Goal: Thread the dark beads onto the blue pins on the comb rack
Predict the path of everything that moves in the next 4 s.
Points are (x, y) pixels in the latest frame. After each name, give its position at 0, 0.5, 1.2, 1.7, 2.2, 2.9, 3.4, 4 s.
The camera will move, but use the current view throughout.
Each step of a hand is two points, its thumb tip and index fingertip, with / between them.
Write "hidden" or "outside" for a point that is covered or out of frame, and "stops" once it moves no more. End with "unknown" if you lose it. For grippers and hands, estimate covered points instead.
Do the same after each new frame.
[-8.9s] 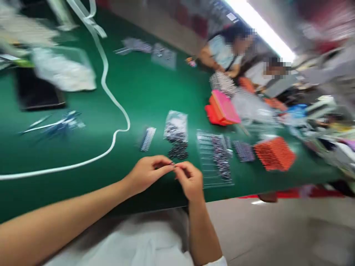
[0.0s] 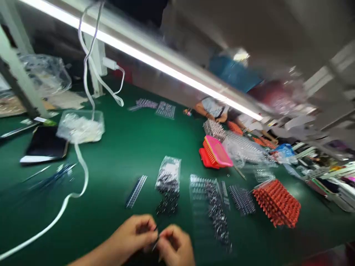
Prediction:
blue strip with comb of pins: (156, 233) (156, 223) (156, 225) (156, 226) (157, 228) (156, 233) stops
left hand: (163, 234)/(153, 238) (160, 228)/(154, 231) (160, 230)/(154, 233) (159, 231)/(154, 234) (158, 235)/(155, 238) (157, 242)/(153, 243) (159, 241)/(153, 241) (159, 240)/(152, 242)
right hand: (161, 240)/(158, 242) (165, 236)/(164, 232) (164, 241)/(161, 235) (164, 242)/(161, 237) (163, 242)/(164, 239) (158, 251)/(159, 248) stops

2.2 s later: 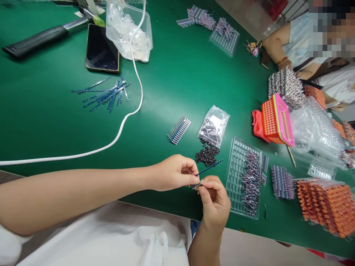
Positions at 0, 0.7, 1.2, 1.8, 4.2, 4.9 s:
blue strip with comb of pins: (199, 175) (197, 178) (197, 178) (197, 179) (201, 187) (203, 189)
left hand: (201, 183)/(196, 182) (199, 187)/(194, 185) (200, 188)/(194, 183) (203, 188)/(194, 184) (192, 185)/(202, 189) (201, 191)/(204, 196)
right hand: (202, 187)/(203, 186) (196, 191)/(199, 191) (196, 189)/(199, 191) (196, 191)/(200, 191) (206, 184)/(202, 186) (210, 181)/(209, 180)

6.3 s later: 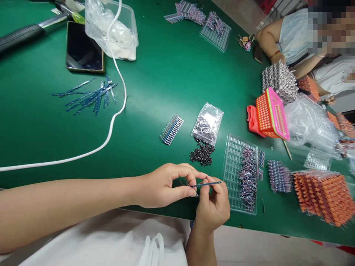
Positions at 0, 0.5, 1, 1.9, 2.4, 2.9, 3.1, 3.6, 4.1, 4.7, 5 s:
blue strip with comb of pins: (197, 185) (198, 187) (198, 189) (196, 176) (197, 175) (197, 176) (197, 176) (195, 175) stops
small dark bead on a pin: (206, 177) (206, 179) (206, 179) (203, 185) (200, 184) stops
left hand: (195, 192)/(195, 193) (195, 193)/(195, 194) (195, 193)/(196, 195) (198, 183)/(195, 182) (197, 183)/(194, 183) (197, 183)/(195, 183) (197, 183)/(195, 184) (196, 184)/(195, 183) (194, 183)/(195, 180) (194, 182)/(192, 183) (193, 183)/(191, 184)
right hand: (205, 182)/(206, 180) (205, 183)/(206, 181) (205, 184)/(206, 182) (202, 186)/(203, 187) (200, 185)/(201, 187) (199, 185)/(200, 186) (199, 185)/(200, 186) (199, 183)/(199, 185) stops

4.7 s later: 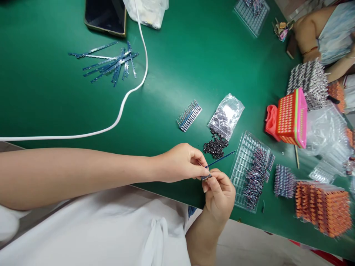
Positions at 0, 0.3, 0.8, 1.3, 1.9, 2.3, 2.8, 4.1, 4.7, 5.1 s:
blue strip with comb of pins: (209, 167) (208, 168) (207, 169) (207, 172) (205, 171) (206, 170) (208, 169) (210, 170) (211, 164) (211, 158)
left hand: (210, 175)/(207, 175) (209, 176)/(206, 176) (207, 176)/(203, 179) (206, 178)/(202, 182) (206, 177)/(201, 183) (205, 177)/(200, 182) (210, 178)/(205, 179) (212, 175)/(204, 178) (216, 172)/(206, 170) (215, 164)/(206, 162)
right hand: (211, 176)/(209, 177) (211, 177)/(208, 178) (209, 178)/(207, 178) (205, 180)/(207, 179) (205, 180)/(208, 179) (205, 178)/(207, 178) (208, 178)/(209, 176) (211, 178)/(208, 177) (263, 193)/(258, 188) (274, 182)/(271, 178)

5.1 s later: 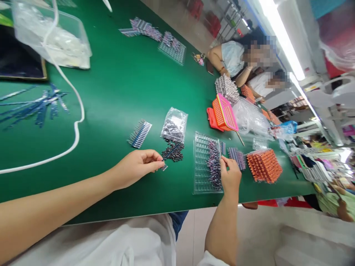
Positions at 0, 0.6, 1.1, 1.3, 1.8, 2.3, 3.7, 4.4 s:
blue strip with comb of pins: (165, 160) (161, 150) (162, 153) (162, 153) (163, 154) (164, 158) (167, 166) (167, 166)
left hand: (168, 163)/(163, 166) (163, 154)/(158, 157) (163, 155)/(160, 158) (163, 155)/(159, 159) (163, 157)/(161, 159) (165, 162)/(162, 165) (166, 170)/(164, 171) (166, 170)/(165, 170)
right hand: (222, 161)/(221, 158) (180, 169)/(177, 175) (185, 167)/(180, 163) (181, 166)/(178, 161) (178, 165)/(176, 165) (173, 169)/(173, 172) (174, 170)/(174, 170) (174, 171)/(175, 170)

